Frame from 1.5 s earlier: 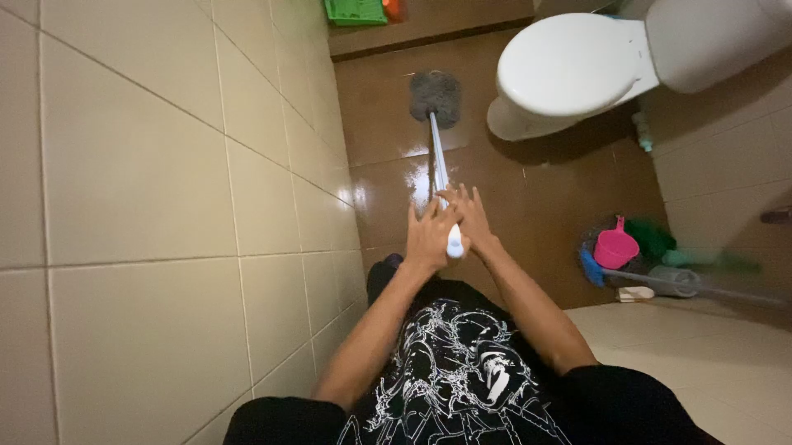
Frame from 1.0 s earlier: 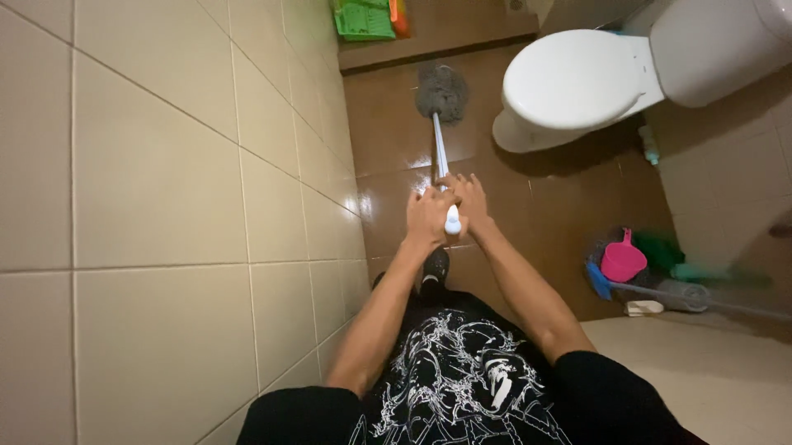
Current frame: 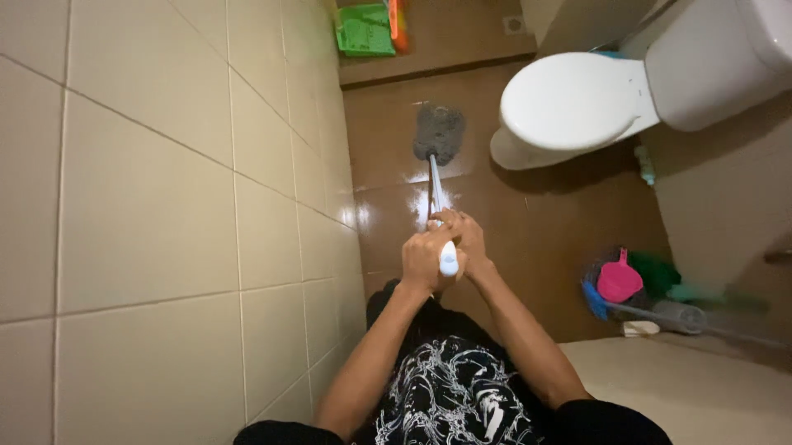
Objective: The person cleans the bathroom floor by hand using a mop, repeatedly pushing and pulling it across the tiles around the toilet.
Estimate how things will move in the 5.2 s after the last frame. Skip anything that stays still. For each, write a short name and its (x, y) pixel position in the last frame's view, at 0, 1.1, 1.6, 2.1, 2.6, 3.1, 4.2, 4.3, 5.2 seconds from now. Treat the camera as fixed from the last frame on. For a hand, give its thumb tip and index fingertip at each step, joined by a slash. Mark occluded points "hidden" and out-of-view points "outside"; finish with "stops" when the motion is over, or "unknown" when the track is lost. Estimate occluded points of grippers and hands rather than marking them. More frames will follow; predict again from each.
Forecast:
mop with gray head and white handle: (437, 183) (441, 201) (437, 172) (434, 186) (432, 207) (432, 170) (440, 214) (441, 213) (448, 142)
left hand: (460, 252)/(458, 234) (468, 261)/(462, 258) (460, 227)/(455, 224) (465, 247)/(459, 239) (470, 276)/(461, 269) (461, 222)/(463, 200) (465, 292)/(457, 280) (468, 286)/(462, 273) (473, 215)/(465, 196)
right hand: (430, 225)/(434, 222) (437, 250)/(435, 241) (432, 209)/(436, 203) (436, 223)/(436, 209) (428, 244)/(434, 238) (432, 200)/(432, 192) (441, 260)/(437, 240) (441, 258)/(440, 237) (450, 189)/(446, 170)

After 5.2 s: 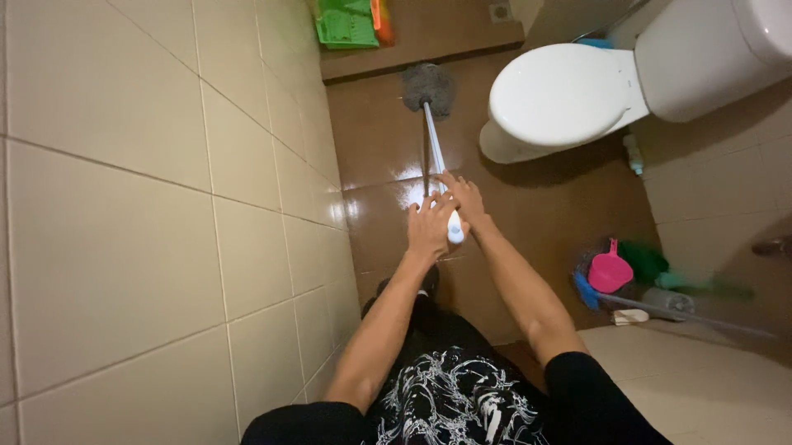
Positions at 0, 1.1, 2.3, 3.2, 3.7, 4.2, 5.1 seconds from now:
mop with gray head and white handle: (437, 148) (429, 213) (427, 190) (435, 184) (432, 161) (427, 215) (424, 173)
left hand: (464, 225)/(455, 206) (461, 295)/(453, 276) (452, 289)/(445, 269) (459, 254)/(451, 244) (454, 233)/(450, 217) (462, 304)/(454, 291) (458, 246)/(449, 235)
right hand: (441, 195)/(436, 176) (428, 251)/(430, 239) (431, 248)/(429, 227) (428, 221)/(436, 206) (434, 200)/(433, 184) (436, 264)/(432, 249) (431, 215)/(427, 197)

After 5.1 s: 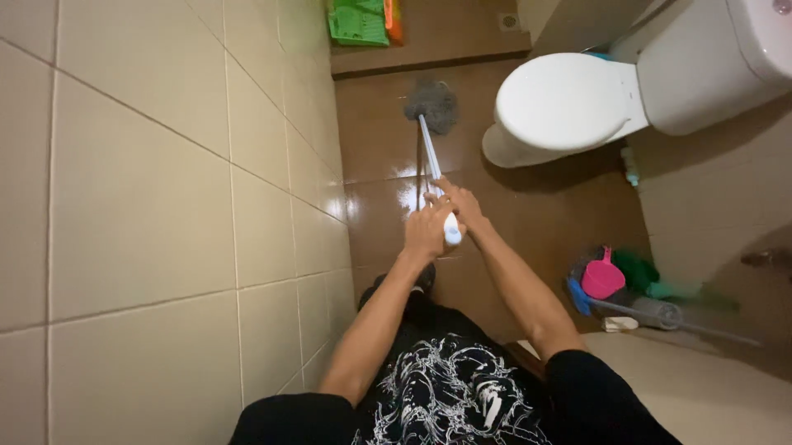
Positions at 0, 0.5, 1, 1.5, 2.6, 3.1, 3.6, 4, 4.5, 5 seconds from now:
mop with gray head and white handle: (432, 156) (407, 156) (397, 205) (397, 211) (403, 178) (450, 216) (453, 210) (461, 204) (459, 167) (440, 215)
left hand: (463, 227)/(455, 215) (438, 223)/(433, 212) (450, 280)/(439, 264) (436, 270)/(428, 261) (442, 254)/(432, 239) (470, 303)/(467, 290) (480, 274)/(470, 268) (494, 278)/(484, 267) (470, 251)/(479, 231) (478, 316)/(469, 299)
right hand: (435, 199)/(432, 182) (409, 198)/(411, 184) (409, 243)/(412, 235) (404, 247)/(403, 237) (403, 218)/(408, 214) (439, 255)/(445, 254) (445, 249)/(445, 237) (454, 231)/(454, 227) (457, 216)/(453, 188) (434, 257)/(439, 251)

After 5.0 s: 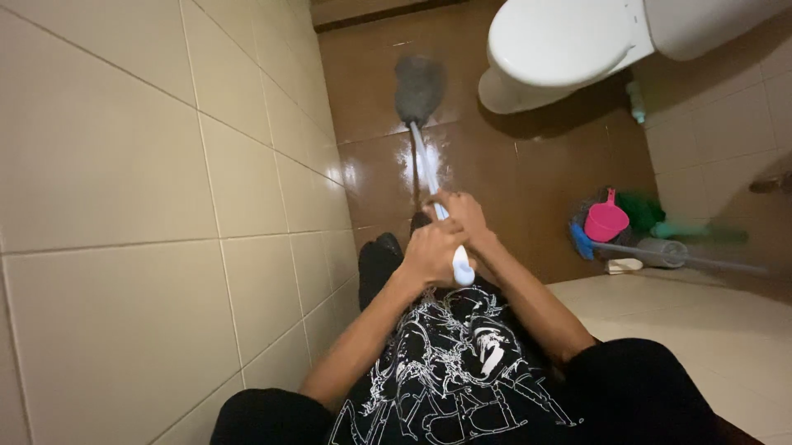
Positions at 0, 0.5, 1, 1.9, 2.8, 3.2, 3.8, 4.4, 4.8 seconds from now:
mop with gray head and white handle: (427, 166) (418, 150) (414, 100) (436, 151) (439, 100) (436, 148) (440, 155) (439, 98) (435, 123)
left hand: (469, 264)/(460, 248) (456, 231)/(445, 211) (443, 163)/(437, 142) (467, 231)/(459, 220) (463, 188)/(460, 170) (461, 255)/(456, 233) (463, 244)/(453, 231) (466, 185)/(461, 162) (456, 202)/(451, 192)
right hand: (425, 210)/(430, 204) (420, 193)/(417, 172) (419, 156)/(421, 130) (433, 194)/(431, 186) (437, 151)/(437, 130) (437, 208)/(433, 188) (434, 205)/(435, 187) (439, 153)/(441, 133) (436, 176)/(433, 156)

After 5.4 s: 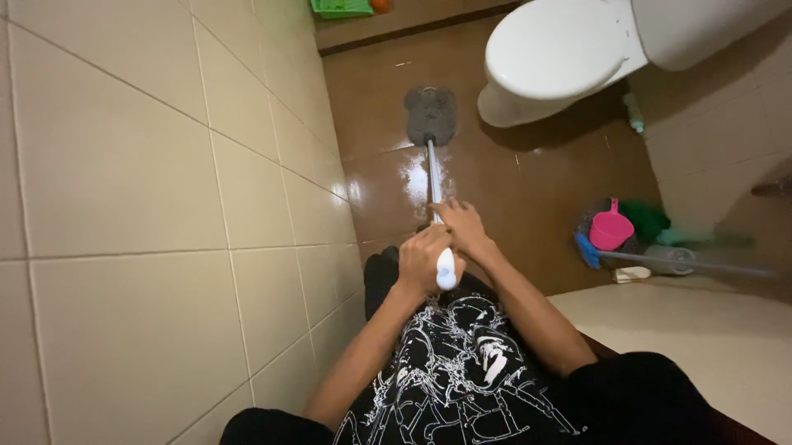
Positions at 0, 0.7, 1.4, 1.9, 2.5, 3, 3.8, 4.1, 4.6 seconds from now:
mop with gray head and white handle: (434, 179) (441, 120) (434, 175) (436, 172) (439, 118) (428, 155) (423, 159) (421, 126) (422, 155)
left hand: (458, 253)/(449, 247) (467, 199)/(462, 182) (461, 252)/(456, 243) (459, 246)/(450, 240) (459, 199)/(455, 183) (462, 228)/(458, 219) (446, 225)/(440, 221) (445, 194)/(439, 183) (445, 233)/(440, 222)
right hand: (437, 226)/(431, 202) (443, 170)/(441, 151) (439, 223)/(431, 205) (438, 218)/(432, 193) (437, 169)/(439, 149) (434, 213)/(433, 186) (427, 205)/(421, 192) (426, 173)/(425, 155) (427, 206)/(423, 188)

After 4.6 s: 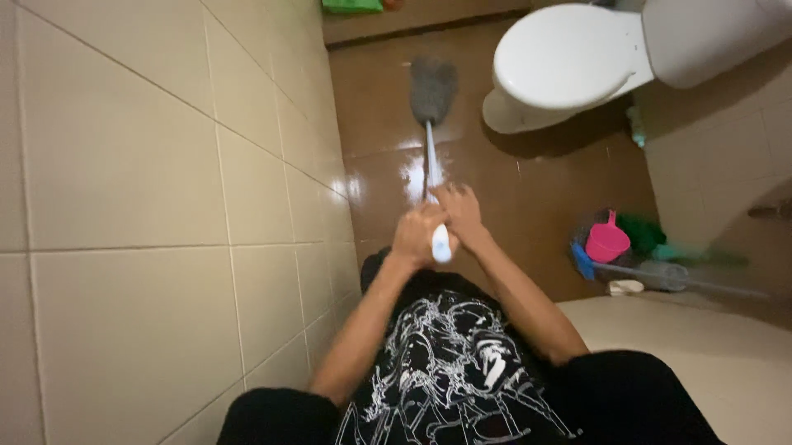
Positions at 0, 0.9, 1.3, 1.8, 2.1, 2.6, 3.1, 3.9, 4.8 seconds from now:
mop with gray head and white handle: (432, 156) (444, 153) (451, 140) (435, 180) (432, 170) (429, 151) (426, 135) (443, 169) (444, 144)
left hand: (452, 235)/(447, 223) (459, 218)/(453, 214) (468, 216)/(464, 205) (468, 256)/(464, 239) (455, 233)/(443, 230) (449, 215)/(439, 211) (447, 203)/(439, 197) (457, 233)/(453, 227) (469, 225)/(463, 216)
right hand: (434, 206)/(430, 188) (440, 197)/(440, 179) (448, 186)/(448, 168) (436, 231)/(435, 211) (431, 219)/(426, 203) (428, 199)/(426, 180) (424, 182)/(425, 164) (438, 213)/(437, 198) (438, 201)/(445, 184)

